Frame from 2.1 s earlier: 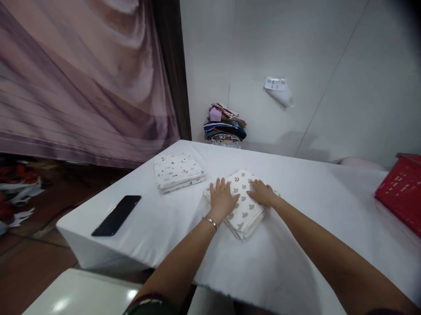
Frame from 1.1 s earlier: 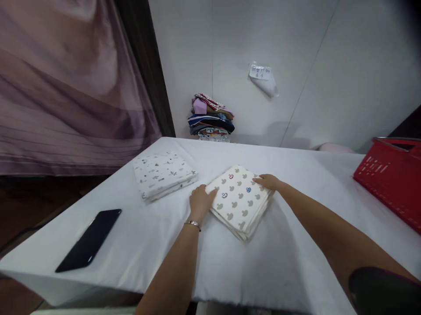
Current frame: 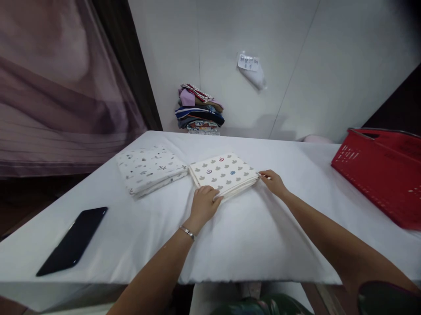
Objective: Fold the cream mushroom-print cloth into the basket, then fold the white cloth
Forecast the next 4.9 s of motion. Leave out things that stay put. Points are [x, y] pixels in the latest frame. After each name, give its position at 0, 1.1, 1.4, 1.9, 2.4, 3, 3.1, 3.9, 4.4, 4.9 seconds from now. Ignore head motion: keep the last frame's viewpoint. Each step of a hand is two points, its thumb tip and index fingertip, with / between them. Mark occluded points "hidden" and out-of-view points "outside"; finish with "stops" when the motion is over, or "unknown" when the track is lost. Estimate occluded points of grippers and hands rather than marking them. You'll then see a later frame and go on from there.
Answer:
left hand: [221, 196]/[220, 195] [220, 193]/[220, 196] [223, 196]/[221, 196] [222, 193]/[222, 193] [223, 196]/[223, 196] [222, 197]/[223, 199] [222, 198]/[224, 200] [211, 188]/[214, 192] [204, 178]/[201, 186] [201, 182]/[199, 185]
right hand: [261, 176]/[257, 174] [255, 180]/[250, 180] [253, 181]/[249, 181] [250, 180]/[247, 180] [251, 184]/[247, 183] [234, 181]/[234, 173] [235, 182]/[235, 174] [232, 172]/[234, 165] stops

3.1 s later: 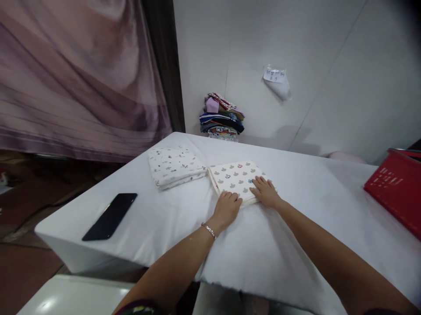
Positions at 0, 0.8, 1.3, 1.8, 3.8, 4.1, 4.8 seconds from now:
cream mushroom-print cloth: [238, 181] [236, 184] [237, 184] [238, 184] [243, 182] [249, 182] [252, 182]
left hand: [239, 202]/[239, 204] [229, 191]/[231, 195] [222, 180]/[218, 188] [219, 183]/[216, 187] [231, 182]/[225, 172] [233, 185]/[231, 178] [230, 196]/[232, 197]
right hand: [251, 188]/[251, 181] [249, 179]/[251, 172] [249, 178]/[251, 172] [250, 179]/[250, 172] [262, 174]/[267, 176] [270, 177]/[274, 180] [248, 202]/[242, 195]

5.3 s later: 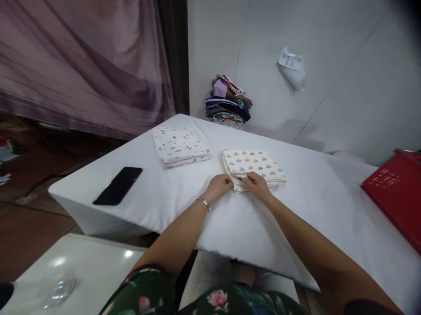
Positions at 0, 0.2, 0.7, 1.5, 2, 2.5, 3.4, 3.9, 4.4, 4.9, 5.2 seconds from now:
left hand: [231, 185]/[232, 186] [234, 184]/[236, 180] [235, 184]/[237, 184] [238, 185]/[238, 183] [235, 185]/[235, 186] [237, 185]/[236, 185] [237, 184]/[237, 184] stops
right hand: [244, 179]/[241, 178] [244, 180]/[241, 176] [242, 180]/[240, 178] [240, 185]/[236, 182] [281, 180]/[277, 176] [285, 181]/[283, 176] [284, 181]/[281, 177] [276, 178]/[270, 176] [278, 177]/[272, 176] [276, 180]/[271, 179] [274, 179]/[269, 178]

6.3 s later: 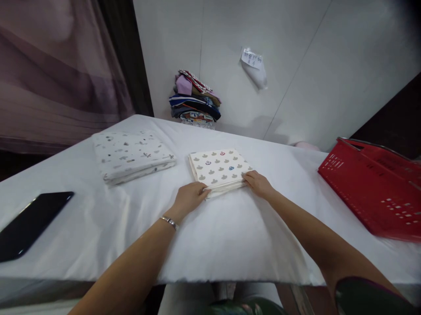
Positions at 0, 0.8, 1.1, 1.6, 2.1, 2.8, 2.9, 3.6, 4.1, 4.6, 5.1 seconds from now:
left hand: [208, 191]/[205, 195] [208, 190]/[205, 195] [208, 190]/[208, 190] [210, 191]/[211, 190] [212, 194]/[211, 192] [212, 174]/[207, 166] stops
right hand: [245, 181]/[241, 179] [246, 185]/[242, 180] [246, 182]/[241, 179] [247, 183]/[243, 180] [222, 185]/[218, 175] [222, 187]/[218, 177] [221, 183]/[218, 175] [224, 157]/[226, 151] [220, 157]/[222, 150] [240, 164]/[243, 165] [247, 168]/[247, 173]

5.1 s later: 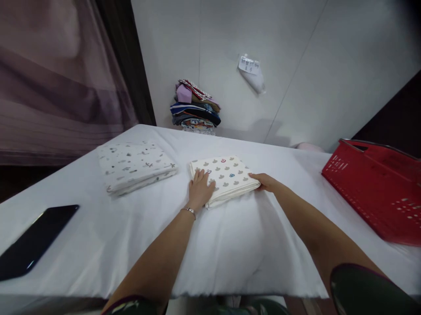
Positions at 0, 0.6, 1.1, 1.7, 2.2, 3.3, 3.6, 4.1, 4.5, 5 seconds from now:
cream mushroom-print cloth: [223, 179] [227, 176] [230, 177] [231, 178] [231, 179] [232, 178] [239, 183] [249, 191] [244, 191] [241, 190]
left hand: [213, 182]/[209, 173] [237, 189]/[233, 178] [254, 184]/[254, 176] [252, 181]/[253, 175] [252, 186]/[253, 180] [209, 188]/[194, 184] [221, 196]/[211, 193] [225, 182]/[219, 173] [225, 186]/[215, 175] [224, 186]/[214, 176]
right hand: [249, 174]/[249, 179] [259, 179]/[256, 176] [256, 181]/[253, 175] [258, 183]/[254, 176] [256, 181]/[255, 175] [254, 181]/[255, 174] [261, 179]/[262, 171] [267, 182]/[265, 175] [266, 183]/[264, 175] [241, 171]/[241, 162]

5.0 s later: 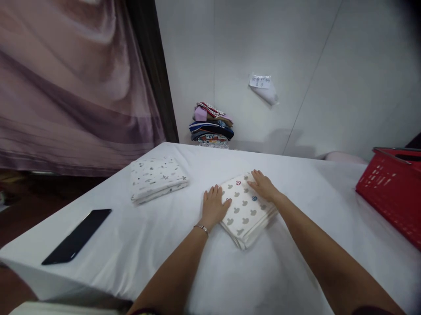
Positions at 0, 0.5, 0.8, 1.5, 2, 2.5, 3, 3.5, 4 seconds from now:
right hand: [248, 184]/[249, 175] [242, 182]/[244, 174] [239, 183]/[241, 176] [246, 208]/[244, 200] [243, 247]/[238, 232] [242, 247]/[235, 234] [241, 250]/[234, 235] stops

